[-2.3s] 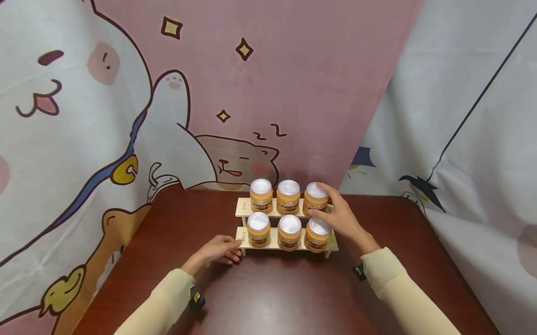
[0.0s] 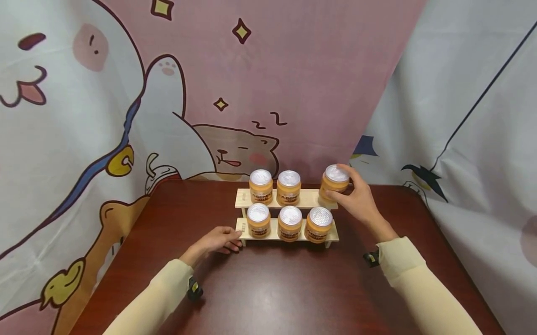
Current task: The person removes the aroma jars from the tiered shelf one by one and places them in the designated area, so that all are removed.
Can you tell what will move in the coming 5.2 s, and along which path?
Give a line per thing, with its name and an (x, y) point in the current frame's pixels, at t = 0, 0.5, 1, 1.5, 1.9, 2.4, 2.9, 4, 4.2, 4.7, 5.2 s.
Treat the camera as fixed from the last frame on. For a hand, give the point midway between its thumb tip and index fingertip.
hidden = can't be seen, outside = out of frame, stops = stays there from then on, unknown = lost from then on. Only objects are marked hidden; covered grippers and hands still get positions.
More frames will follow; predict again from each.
orange aroma jar with white lid: (335, 182) (342, 183) (353, 186) (361, 187) (366, 188) (369, 190) (373, 190) (359, 191) (356, 194) (351, 199) (348, 203)
right hand: (339, 179) (347, 179) (358, 182) (367, 185) (371, 185) (375, 187) (379, 187) (364, 190) (360, 193) (354, 199) (350, 204)

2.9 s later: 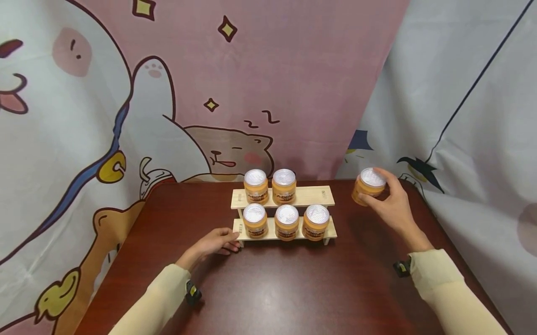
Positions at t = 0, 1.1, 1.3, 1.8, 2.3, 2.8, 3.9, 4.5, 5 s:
orange aroma jar with white lid: (368, 186) (355, 188) (353, 190) (348, 195) (344, 200) (344, 202) stops
left hand: (244, 238) (244, 238) (243, 238) (244, 238) (244, 238) (244, 238) (244, 221) stops
right hand: (375, 183) (360, 186) (357, 189) (351, 195) (347, 200) (346, 201) (346, 201) (346, 201) (348, 188)

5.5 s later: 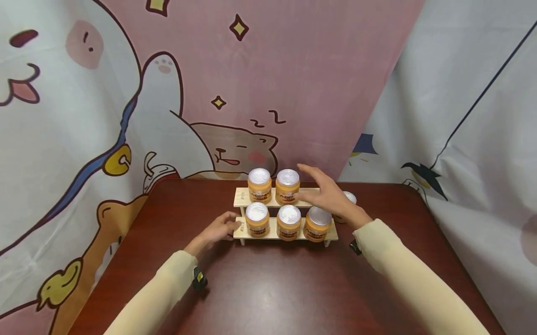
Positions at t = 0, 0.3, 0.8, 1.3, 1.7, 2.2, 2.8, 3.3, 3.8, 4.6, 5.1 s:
orange aroma jar with white lid: (287, 186) (287, 186) (287, 186) (287, 187) (288, 187) (295, 183) (318, 173) (326, 172) (343, 176) (372, 184) (379, 191)
right hand: (304, 179) (289, 184) (288, 186) (288, 185) (289, 185) (297, 179) (320, 170) (329, 169) (347, 173) (376, 184) (385, 192)

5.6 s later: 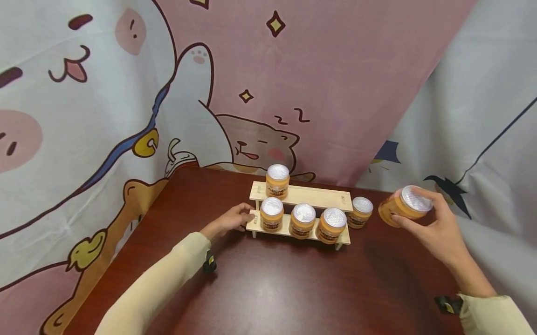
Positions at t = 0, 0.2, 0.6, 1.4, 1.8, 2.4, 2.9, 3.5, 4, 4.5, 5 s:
orange aroma jar with white lid: (406, 206) (408, 208) (407, 205) (400, 207) (395, 209) (389, 213) stops
right hand: (413, 206) (415, 208) (414, 205) (408, 203) (404, 205) (396, 210) stops

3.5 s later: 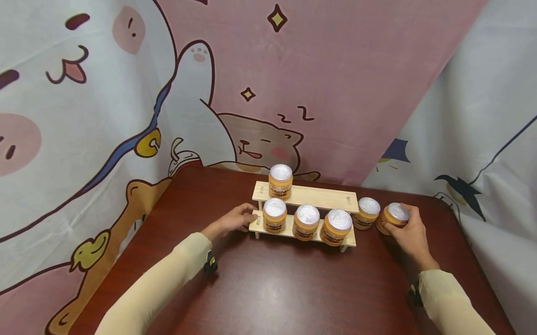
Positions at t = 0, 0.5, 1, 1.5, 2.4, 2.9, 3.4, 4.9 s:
right hand: (401, 214) (402, 215) (402, 214) (403, 212) (352, 158) (300, 167) (282, 179) (283, 178)

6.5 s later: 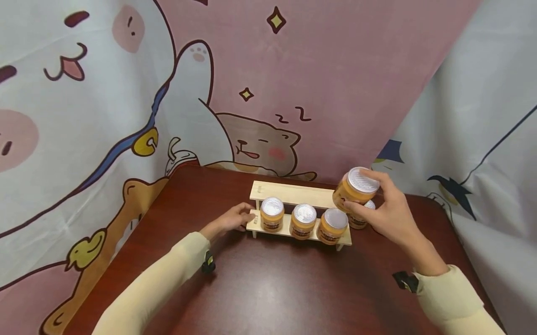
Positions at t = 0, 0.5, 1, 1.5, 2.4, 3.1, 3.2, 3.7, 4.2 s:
orange aroma jar with white lid: (356, 190) (382, 209) (389, 222) (382, 230) (369, 233) (365, 235) stops
right hand: (361, 189) (389, 208) (396, 223) (388, 229) (375, 233) (370, 235) stops

